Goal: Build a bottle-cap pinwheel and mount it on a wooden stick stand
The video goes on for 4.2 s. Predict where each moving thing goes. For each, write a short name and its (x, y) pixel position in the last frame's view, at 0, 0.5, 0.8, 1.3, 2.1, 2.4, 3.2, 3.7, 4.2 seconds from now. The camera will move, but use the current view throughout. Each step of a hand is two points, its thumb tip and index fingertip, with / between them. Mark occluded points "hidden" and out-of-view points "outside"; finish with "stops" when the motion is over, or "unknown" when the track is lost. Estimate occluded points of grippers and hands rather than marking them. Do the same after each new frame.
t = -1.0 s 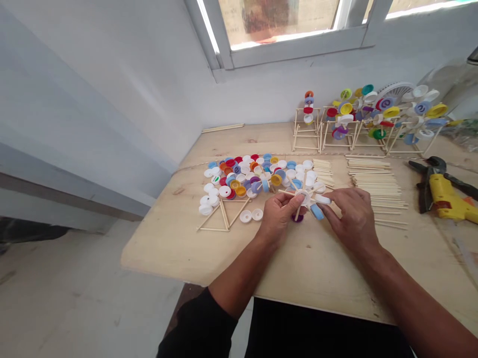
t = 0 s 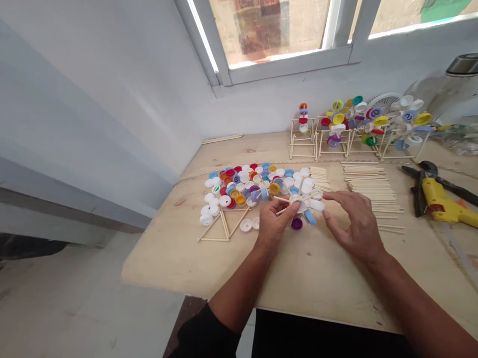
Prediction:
stick-spoked pinwheel with white cap hub: (300, 204) (305, 212) (305, 212) (308, 206) (303, 209) (305, 209) (305, 208) (306, 208) (282, 197)
left hand: (300, 203)/(295, 202) (311, 214)/(303, 204) (307, 212)/(298, 198) (308, 216)/(300, 200) (306, 211)/(300, 205) (309, 214)/(303, 209) (307, 214)/(305, 208) (308, 214)/(304, 208) (281, 199)/(278, 196)
right hand: (325, 212)/(322, 198) (328, 210)/(327, 210) (325, 211)/(325, 213) (331, 206)/(329, 206) (322, 212)/(319, 214) (321, 213)/(316, 214) (318, 217)/(315, 220) (319, 214)/(317, 219) (312, 221)/(306, 220)

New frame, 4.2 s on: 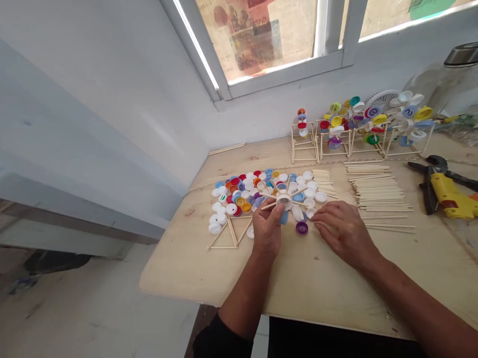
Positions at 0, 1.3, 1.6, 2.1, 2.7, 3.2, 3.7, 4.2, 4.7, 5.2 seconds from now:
stick-spoked pinwheel with white cap hub: (284, 202) (294, 204) (298, 203) (302, 207) (303, 208) (303, 207) (301, 206) (301, 207) (303, 209) (305, 209)
purple bottle cap: (302, 228) (320, 229) (331, 209) (329, 206) (322, 211) (322, 211) (328, 208) (325, 211) stops
left hand: (282, 204)/(280, 201) (293, 208)/(291, 207) (299, 210)/(296, 208) (304, 212)/(301, 209) (304, 212)/(302, 210) (304, 211)/(301, 209) (303, 210)/(298, 208) (302, 210)/(296, 209) (306, 212)/(300, 209) (306, 212)/(300, 210)
right hand: (317, 224)/(311, 223) (322, 233)/(320, 228) (331, 214)/(328, 207) (330, 210)/(323, 200) (326, 216)/(318, 207) (325, 218)/(317, 208) (330, 214)/(324, 207) (351, 203)/(340, 205) outside (477, 213)/(466, 199)

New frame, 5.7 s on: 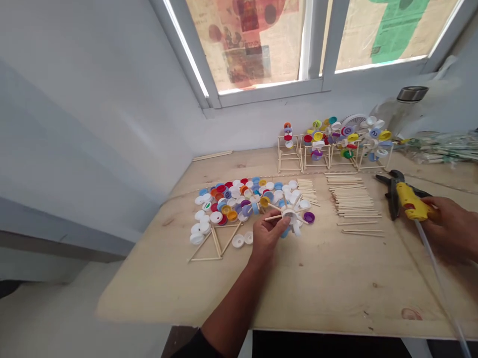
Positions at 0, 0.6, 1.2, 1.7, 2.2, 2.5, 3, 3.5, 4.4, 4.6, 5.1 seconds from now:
yellow hot glue gun: (412, 203) (357, 221) (348, 229) (346, 230) (348, 230) (346, 230) (346, 230) (344, 231) (346, 232) (347, 234) (384, 228)
right hand: (416, 215)/(421, 204) (346, 229)/(336, 231) (336, 235)/(332, 238) (332, 238)/(332, 241) (332, 236)/(334, 244) (331, 237)/(331, 240) (330, 237)/(331, 242) (329, 237)/(329, 240) (332, 240)/(329, 243) (331, 242)/(327, 238) (362, 235)/(353, 234)

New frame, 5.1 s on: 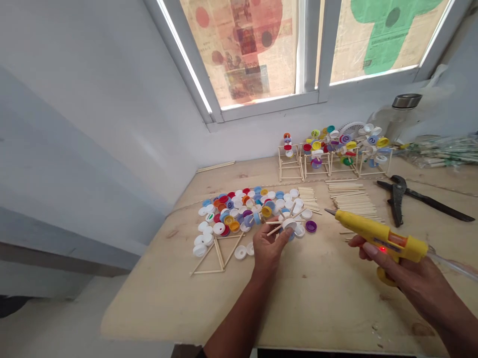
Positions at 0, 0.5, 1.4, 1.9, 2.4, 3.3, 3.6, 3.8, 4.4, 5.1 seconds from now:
stick-spoked pinwheel with white cap hub: (289, 224) (290, 224) (286, 222) (285, 222) (282, 220) (280, 220) (280, 220) (281, 219) (283, 221) (288, 223)
purple bottle cap: (311, 227) (311, 227) (311, 227) (311, 227) (311, 227) (309, 227) (309, 227) (308, 227) (307, 215) (301, 219)
yellow hot glue gun: (383, 237) (413, 221) (409, 213) stops
left hand: (292, 229)/(283, 219) (293, 229)/(284, 220) (289, 226)/(281, 219) (287, 226)/(281, 221) (284, 225)/(279, 223) (282, 223)/(277, 221) (282, 223)/(278, 221) (282, 224)/(278, 221) (285, 225)/(280, 221) (290, 226)/(287, 223)
right hand: (363, 244)/(355, 243) (415, 231)/(409, 223) (417, 229)/(410, 213) (396, 224)/(390, 212) (311, 213)/(307, 215) (310, 229)/(311, 226) (311, 230)/(312, 231) (309, 231)/(309, 231) (311, 216)/(308, 219) (307, 222)/(304, 224)

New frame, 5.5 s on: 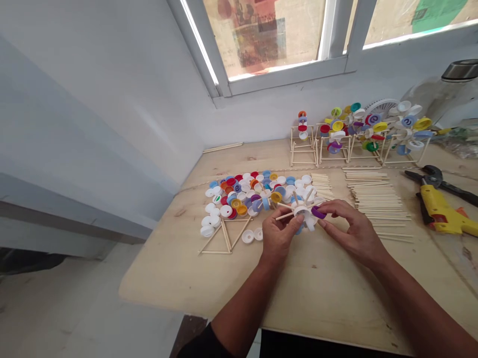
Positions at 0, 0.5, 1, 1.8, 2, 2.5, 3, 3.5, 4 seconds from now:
purple bottle cap: (318, 212) (318, 213) (317, 213) (317, 213) (318, 214) (316, 213) (322, 220) (315, 227) (313, 228)
right hand: (321, 221)/(314, 214) (320, 220)/(313, 213) (321, 219)/(313, 214) (320, 220)/(313, 215) (320, 221)/(313, 216) (321, 221)/(317, 210) (331, 215)/(323, 209) (323, 219)/(318, 224) (322, 219)/(317, 225)

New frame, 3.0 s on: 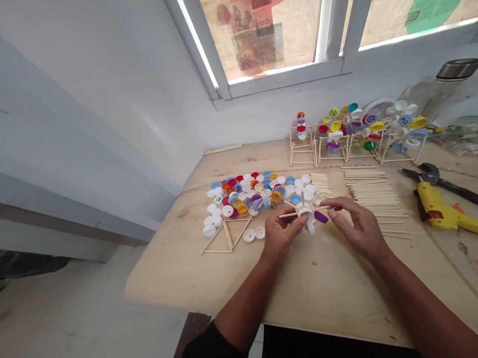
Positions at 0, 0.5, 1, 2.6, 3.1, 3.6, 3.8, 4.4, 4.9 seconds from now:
stick-spoked pinwheel with white cap hub: (305, 213) (303, 214) (303, 212) (302, 213) (302, 212) (300, 210) stops
purple bottle cap: (320, 217) (313, 224) (311, 225) (308, 223) (308, 224) (305, 222) (304, 220) stops
yellow hot glue gun: (438, 208) (438, 208) (438, 208) (438, 208) (436, 210) (449, 196) (452, 181) (360, 220) (357, 222)
left hand: (311, 217)/(305, 214) (305, 215)/(298, 214) (306, 217)/(296, 212) (306, 217)/(292, 209) (304, 217)/(290, 208) (303, 215)/(289, 208) stops
right hand: (329, 212)/(322, 207) (321, 217)/(317, 222) (320, 216)/(316, 222) (426, 213)/(414, 204) (461, 222)/(458, 204) (440, 210)/(446, 199) (420, 190)/(417, 189) (346, 228)/(344, 231) (343, 230)/(344, 235)

